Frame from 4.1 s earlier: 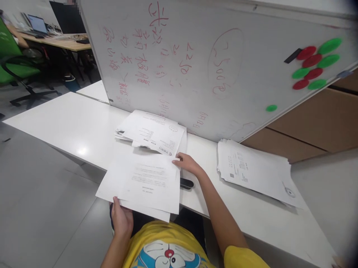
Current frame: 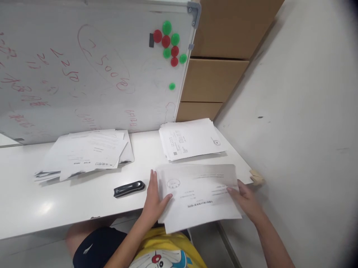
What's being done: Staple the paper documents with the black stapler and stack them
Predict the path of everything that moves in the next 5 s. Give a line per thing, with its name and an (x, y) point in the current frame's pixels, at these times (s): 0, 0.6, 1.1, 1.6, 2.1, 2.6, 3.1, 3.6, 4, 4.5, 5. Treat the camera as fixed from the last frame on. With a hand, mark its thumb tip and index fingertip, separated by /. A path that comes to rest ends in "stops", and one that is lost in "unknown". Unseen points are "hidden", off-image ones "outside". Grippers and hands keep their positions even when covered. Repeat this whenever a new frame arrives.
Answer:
printed document with round stamp on cover: (200, 195) (193, 172) (186, 204) (186, 194) (184, 198) (181, 201) (197, 175) (190, 139) (189, 140) (192, 143) (192, 143)
printed document with bank letterhead: (92, 152) (92, 152) (92, 152) (92, 152) (92, 152) (92, 152) (92, 152) (92, 152) (92, 152) (98, 155) (100, 158)
left hand: (170, 191)/(156, 171) (158, 178)/(157, 171) (139, 191)/(139, 184) (138, 187)/(137, 181) (139, 188)/(138, 182) (135, 189)/(143, 181) (133, 192)/(138, 181) (177, 161)/(163, 147) (171, 158)/(164, 147) (102, 170)/(102, 157) (98, 177)/(93, 162)
right hand: (226, 186)/(224, 179) (218, 174)/(220, 171) (208, 187)/(208, 183) (208, 184)/(208, 179) (204, 187)/(204, 182) (200, 185)/(200, 181) (217, 154)/(217, 151) (209, 136)/(213, 133) (212, 135)/(213, 133) (129, 168)/(128, 153) (111, 177)/(117, 157)

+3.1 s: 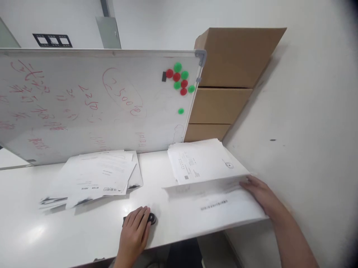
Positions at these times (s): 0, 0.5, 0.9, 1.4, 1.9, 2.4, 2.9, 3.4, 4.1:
printed document with round stamp on cover: (215, 205) (202, 161) (201, 162) (205, 164) stops
printed document with bank letterhead: (101, 176) (101, 176) (101, 176) (103, 180) (104, 183) (103, 183) (101, 186) (101, 187) (104, 187)
left hand: (145, 225)/(151, 212) (190, 187)/(174, 170) (185, 183)/(176, 170) (112, 196)/(113, 180) (106, 203)/(103, 185) (104, 203)/(104, 187) (100, 203)/(104, 188) (98, 203)/(105, 189) (99, 194)/(106, 188)
right hand: (237, 182)/(235, 178) (222, 158)/(226, 155) (225, 158)/(226, 155) (141, 194)/(139, 176) (120, 204)/(126, 180) (119, 201)/(120, 179) (111, 207)/(110, 183) (115, 198)/(108, 185) (108, 204)/(105, 188)

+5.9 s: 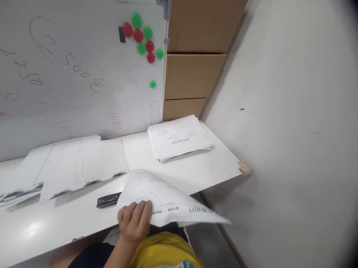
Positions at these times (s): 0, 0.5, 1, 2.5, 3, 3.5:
printed document with bank letterhead: (162, 201) (177, 195) (171, 206) (163, 205) (161, 204) (159, 202)
left hand: (147, 209)/(151, 204) (148, 220)/(158, 199) (148, 222)/(157, 206) (139, 242)/(150, 232) (118, 203)/(122, 192) (118, 206)/(121, 195)

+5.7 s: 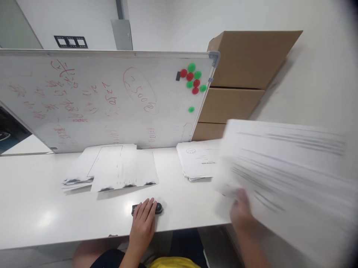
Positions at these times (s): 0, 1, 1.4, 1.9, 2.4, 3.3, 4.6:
printed document with bank letterhead: (282, 179) (208, 162) stops
paper sheets with black-smudged edge: (126, 169) (128, 169) (139, 164) (218, 156) (162, 170) (186, 199) (201, 223)
left hand: (150, 214)/(159, 202) (107, 189)/(115, 176) (116, 180)/(115, 169) (114, 179)/(117, 174) (161, 194)/(162, 184) (128, 214)/(143, 197) (153, 214)/(156, 199)
right hand: (222, 185)/(222, 179) (159, 206)/(157, 201) (167, 171)/(160, 162) (210, 183)/(210, 178) (167, 220)/(165, 194) (225, 198)/(224, 191) (230, 208)/(228, 204)

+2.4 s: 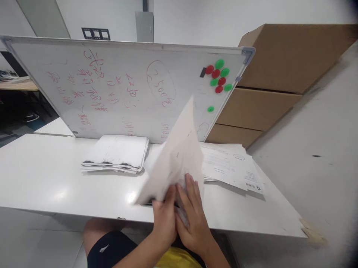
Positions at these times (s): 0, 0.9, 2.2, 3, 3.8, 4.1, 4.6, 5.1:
paper sheets with black-smudged edge: (176, 164) (198, 195) (207, 221) (210, 225) (204, 224) (224, 212) (222, 163) (227, 162)
left hand: (174, 186)/(174, 177) (140, 199)/(153, 187) (160, 204)/(164, 191) (159, 201)/(162, 192) (154, 201)/(166, 194) (154, 202)/(164, 193) (155, 202)/(163, 192) (149, 198)/(157, 188)
right hand: (177, 212)/(178, 187) (236, 202)/(235, 196) (239, 213)/(237, 209) (241, 221)/(241, 218) (232, 212)/(230, 210) (251, 198)/(251, 195) (245, 163)/(252, 157) (228, 183)/(228, 169)

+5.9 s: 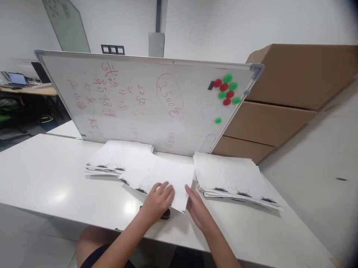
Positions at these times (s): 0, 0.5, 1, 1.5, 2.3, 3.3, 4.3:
paper sheets with black-smudged edge: (159, 177) (173, 168) (163, 177) (175, 179) (188, 186) (221, 239) (215, 238)
left hand: (168, 196)/(177, 192) (123, 175)/(130, 171) (165, 195)/(176, 188) (169, 200)/(171, 177) (153, 186)/(155, 184) (160, 213)/(168, 205) (160, 215)/(169, 207)
right hand: (184, 185)/(178, 180) (191, 191)/(191, 184) (190, 187)/(185, 183) (197, 187)/(196, 181) (214, 195)/(212, 193) (253, 250)/(251, 247) (249, 250)/(246, 247)

